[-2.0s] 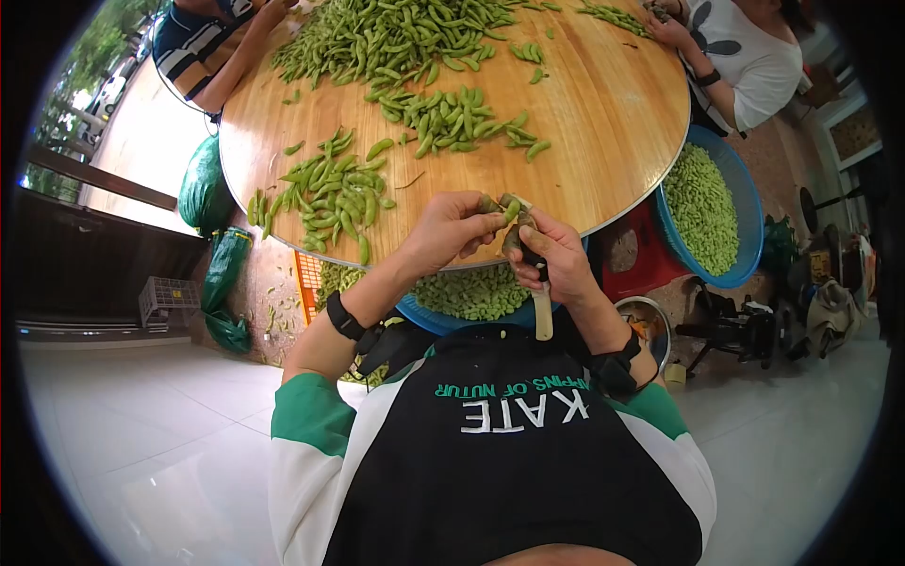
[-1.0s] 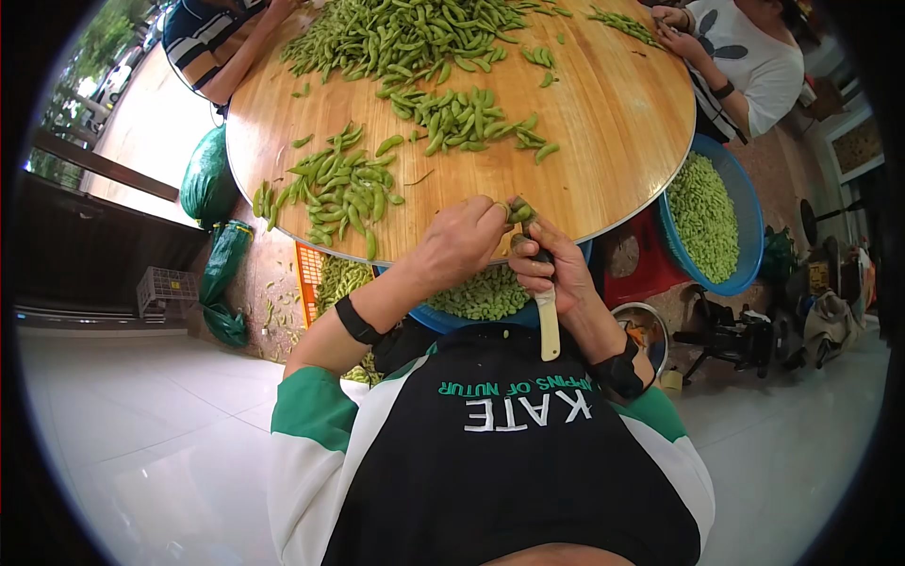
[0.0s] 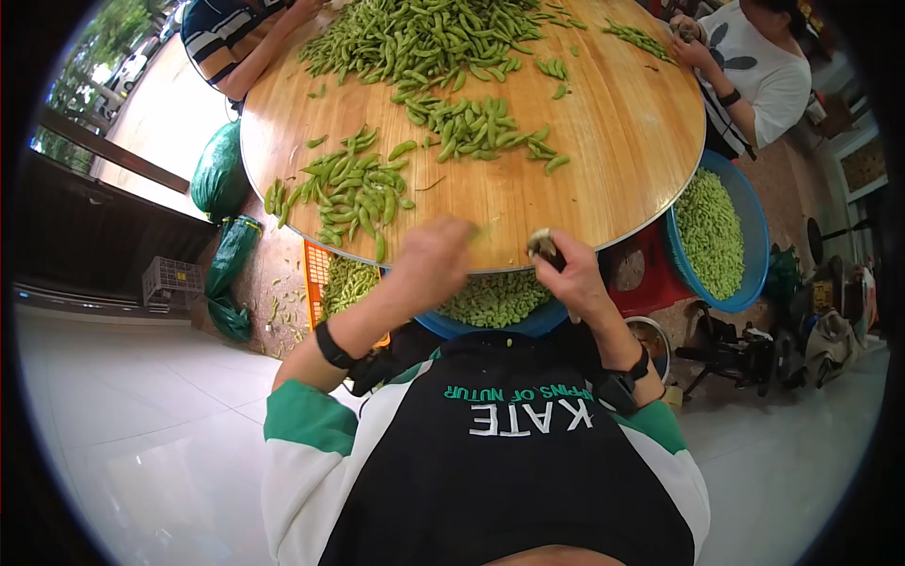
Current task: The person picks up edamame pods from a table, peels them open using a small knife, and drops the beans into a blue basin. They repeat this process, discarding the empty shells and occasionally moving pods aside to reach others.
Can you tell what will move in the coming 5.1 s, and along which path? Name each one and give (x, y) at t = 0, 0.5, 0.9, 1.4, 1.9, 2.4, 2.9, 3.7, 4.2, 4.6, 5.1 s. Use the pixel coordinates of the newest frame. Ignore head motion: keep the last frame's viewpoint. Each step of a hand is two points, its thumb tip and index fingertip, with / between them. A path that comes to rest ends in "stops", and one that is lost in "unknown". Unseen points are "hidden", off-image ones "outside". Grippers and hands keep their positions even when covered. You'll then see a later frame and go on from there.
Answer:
small knife with cream handle: (559, 266) (553, 298) (546, 299) (550, 301) (557, 312) (560, 313) (546, 308) (570, 299) (572, 220) (525, 266) (548, 290)
green edamame pod: hidden (434, 134) (520, 221) (526, 226) (526, 237) (535, 233) (525, 225) (531, 239) (377, 162) hidden hidden
left hand: (464, 245)/(469, 235) (449, 157)/(443, 149) (511, 232)/(508, 228) (514, 227)/(514, 222) (514, 246)/(505, 228) (526, 243)/(516, 237) (514, 206)/(519, 217) (520, 245)/(525, 230) (400, 184)/(401, 175) (444, 166)/(446, 157) (464, 160)/(457, 151)
right hand: (537, 266)/(536, 251) (526, 266)/(517, 253) (536, 242)/(514, 223) (541, 245)/(519, 227) (546, 246)/(531, 241) (555, 248)/(538, 241) (545, 244)/(523, 212) (546, 255)/(527, 232) (550, 214)/(552, 195) (521, 267)/(517, 247) (528, 240)/(516, 219)

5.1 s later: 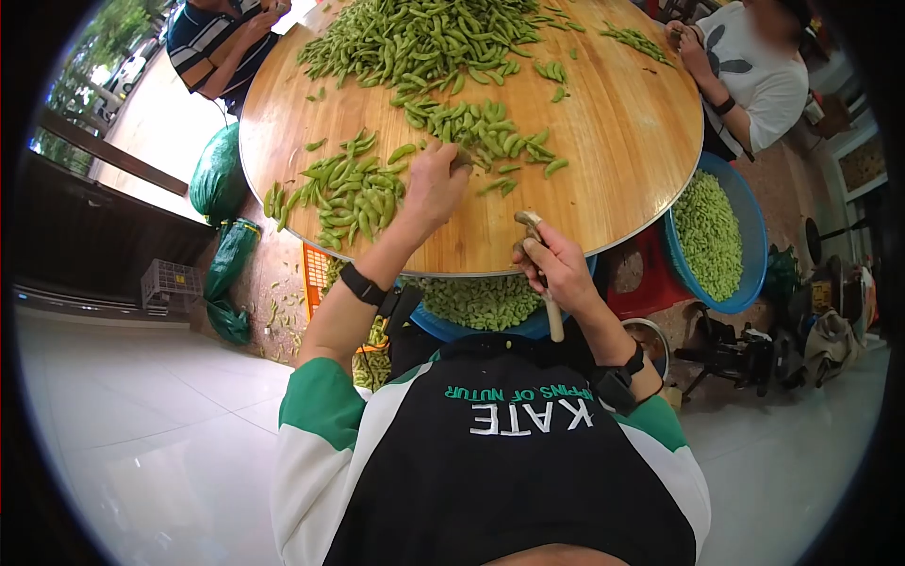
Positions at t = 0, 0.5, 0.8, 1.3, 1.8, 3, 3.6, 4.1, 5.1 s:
green edamame pod: (464, 157) (514, 224) (519, 227) (526, 230) (513, 223) (518, 237) (517, 233) (523, 245) (521, 254)
left hand: (464, 163)/(456, 155) (509, 225)/(510, 227) (511, 235)/(510, 237) (511, 237)/(516, 235) (499, 228)/(501, 226) (504, 241)/(507, 241) (505, 237)/(497, 234) (513, 252)/(514, 258) (512, 270)/(505, 266)
right hand: (527, 243)/(516, 223) (530, 243)/(511, 222) (527, 247)/(511, 224) (546, 240)/(523, 232) (534, 244)/(518, 241) (533, 247)/(517, 239) (530, 248)/(516, 232) (531, 250)/(528, 250) (531, 255)/(530, 257)

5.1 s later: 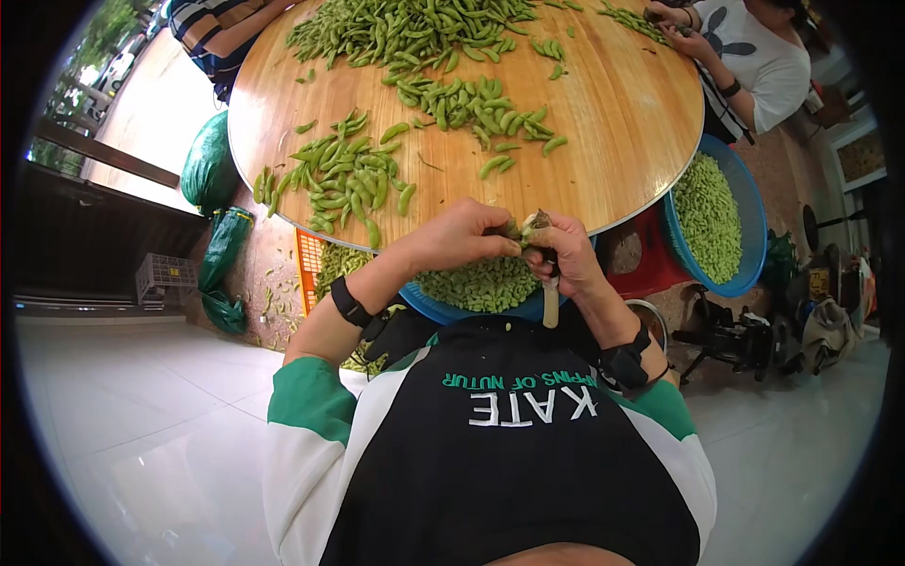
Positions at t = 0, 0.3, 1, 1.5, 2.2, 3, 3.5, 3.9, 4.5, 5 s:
small knife with cream handle: (552, 279) (557, 278) (551, 294) (544, 282) (549, 278) (561, 284) (577, 280) (562, 291) (564, 243) (559, 264)
green edamame pod: (520, 233) (520, 234) (520, 239) (521, 229) (520, 230) (531, 238) (550, 232) (539, 225) hidden hidden
left hand: (511, 251)/(504, 246) (508, 244)/(508, 235) (502, 254)/(513, 243) (519, 231)/(514, 220) (520, 239)/(522, 218) (520, 245)/(530, 227) (524, 261)/(532, 244) (517, 229)/(524, 214) (484, 175)/(491, 168) (492, 181)/(495, 170)
right hand: (531, 235)/(530, 237) (526, 240)/(526, 241) (537, 229)/(536, 237) (536, 230)/(533, 229) (533, 239)/(529, 235) (547, 235)/(545, 237) (570, 229)/(567, 229) (546, 237)/(540, 241) (546, 236)/(546, 224) (513, 256)/(512, 237)

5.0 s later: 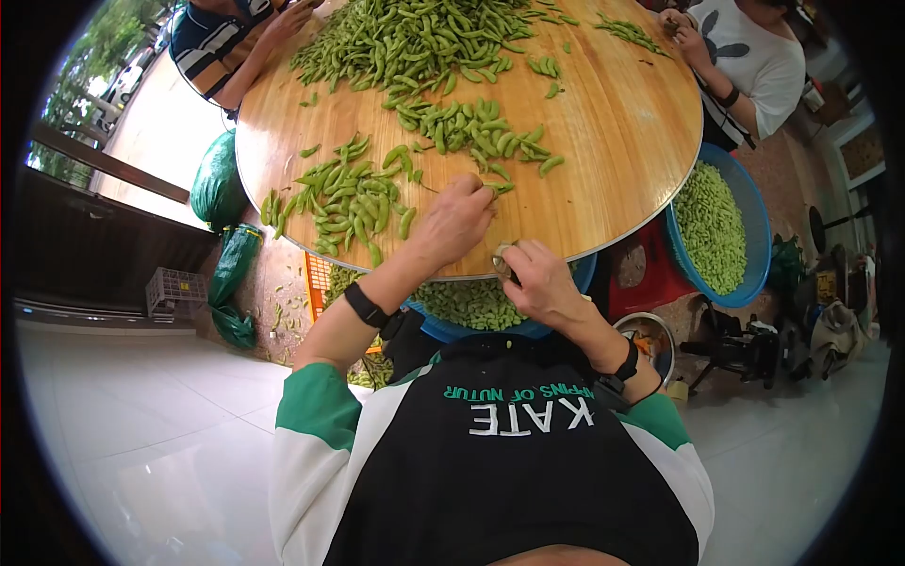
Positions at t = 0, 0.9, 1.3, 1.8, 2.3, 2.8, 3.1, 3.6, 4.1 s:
small knife with cream handle: (555, 284) (545, 324) (553, 301) (553, 302) (558, 287) (567, 282) (562, 282) (558, 293) (556, 294)
green edamame pod: (501, 188) (497, 173) (528, 228) (526, 233) (524, 242) (428, 252) stops
green edamame pod: hidden hidden hidden hidden hidden hidden (480, 164) (531, 218) (536, 219)
left hand: (488, 204)/(491, 194) (505, 195)/(501, 188) (521, 233)/(523, 234) (518, 238)/(519, 236) (516, 238)/(520, 241) (426, 175)/(438, 167) (473, 177)/(479, 167) (519, 223)/(520, 230) (517, 219)/(522, 220)
right hand: (509, 277)/(507, 259) (546, 268)/(527, 267) (548, 245)/(530, 228) (543, 252)/(524, 237) (538, 265)/(530, 235) (560, 233)/(548, 215) (553, 229)/(540, 212) (552, 241)/(528, 223) (553, 238)/(532, 225)

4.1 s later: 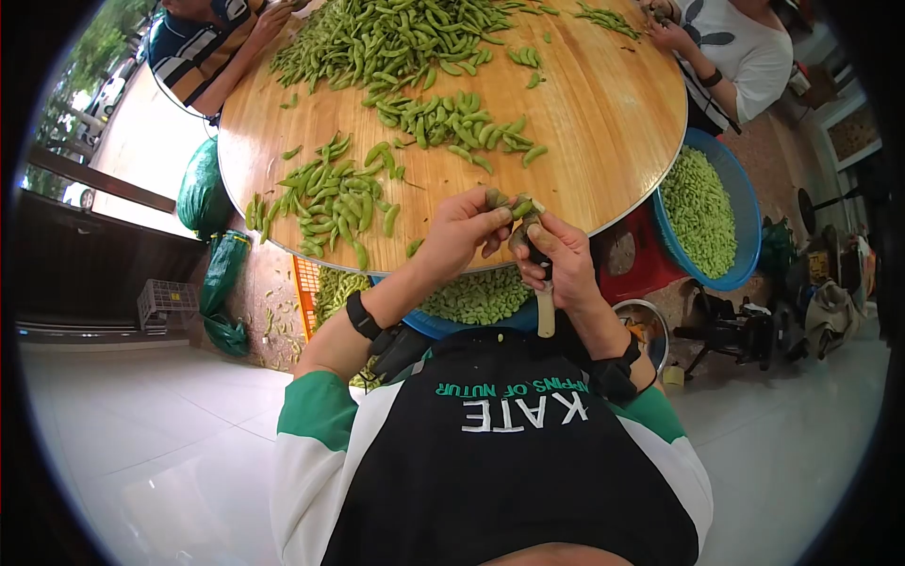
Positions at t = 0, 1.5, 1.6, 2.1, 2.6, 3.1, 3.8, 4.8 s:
small knife with cream handle: (544, 284) (546, 295) (547, 296) (571, 294) (556, 278) (555, 276) (540, 288) (532, 292)
green edamame pod: (520, 209) (518, 230) (513, 233) (536, 231) (381, 199) hidden hidden hidden
green edamame pod: hidden hidden hidden hidden hidden (447, 134) (495, 217) (499, 222)
left hand: (501, 210)/(506, 211) (503, 217)/(505, 227) (508, 229)/(509, 232) (509, 257)/(526, 244) (421, 223)/(425, 211) (452, 157)/(457, 143) (492, 232)/(493, 209) (486, 229)/(486, 227)
right hand: (538, 228)/(517, 216) (539, 238)/(516, 226) (536, 247)/(514, 229) (561, 241)/(538, 223) (545, 226)/(528, 209) (546, 219)/(531, 208) (525, 230)/(504, 221) (516, 240)/(500, 221)

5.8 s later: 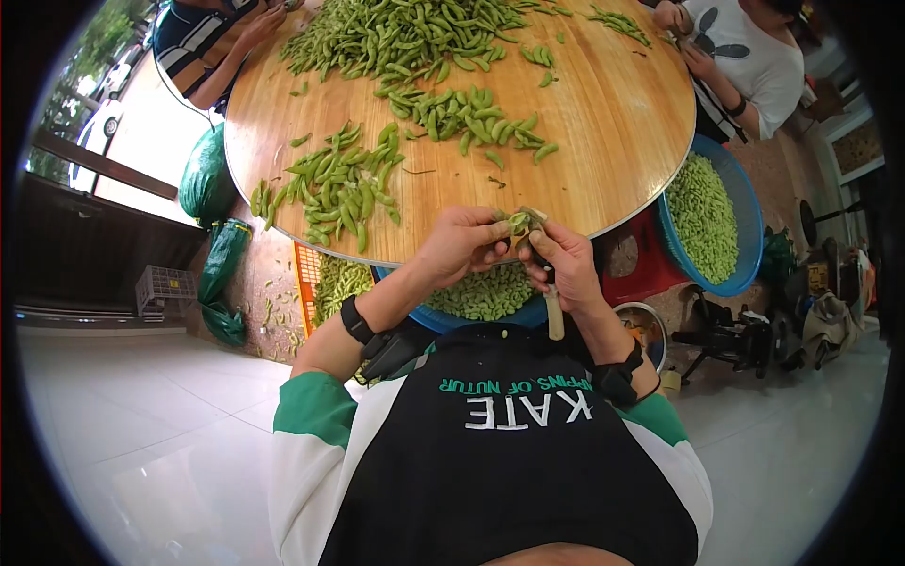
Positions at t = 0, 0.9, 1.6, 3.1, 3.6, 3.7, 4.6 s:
small knife with cream handle: (550, 289) (551, 247) (519, 278) (531, 268) (527, 272) (527, 278) (553, 264)
green edamame pod: (519, 224) (446, 206) hidden hidden hidden hidden hidden
green edamame pod: hidden hidden hidden (405, 124) (449, 182) (481, 199) (317, 197)
pile of empty edamame shells: (338, 184) (338, 184) (279, 190) hidden hidden hidden hidden
left hand: (505, 224)/(513, 238) (433, 217)/(439, 201) (351, 139)/(341, 131) (411, 133)/(404, 130) (448, 181)/(448, 178) (475, 198)/(473, 192) (466, 236)/(470, 226)
right hand: (537, 237)/(521, 222) (531, 241)/(535, 232) (495, 282)/(498, 266) (501, 242)/(495, 236) (509, 227)/(497, 206) (508, 229)/(496, 207) (543, 218)/(531, 197)

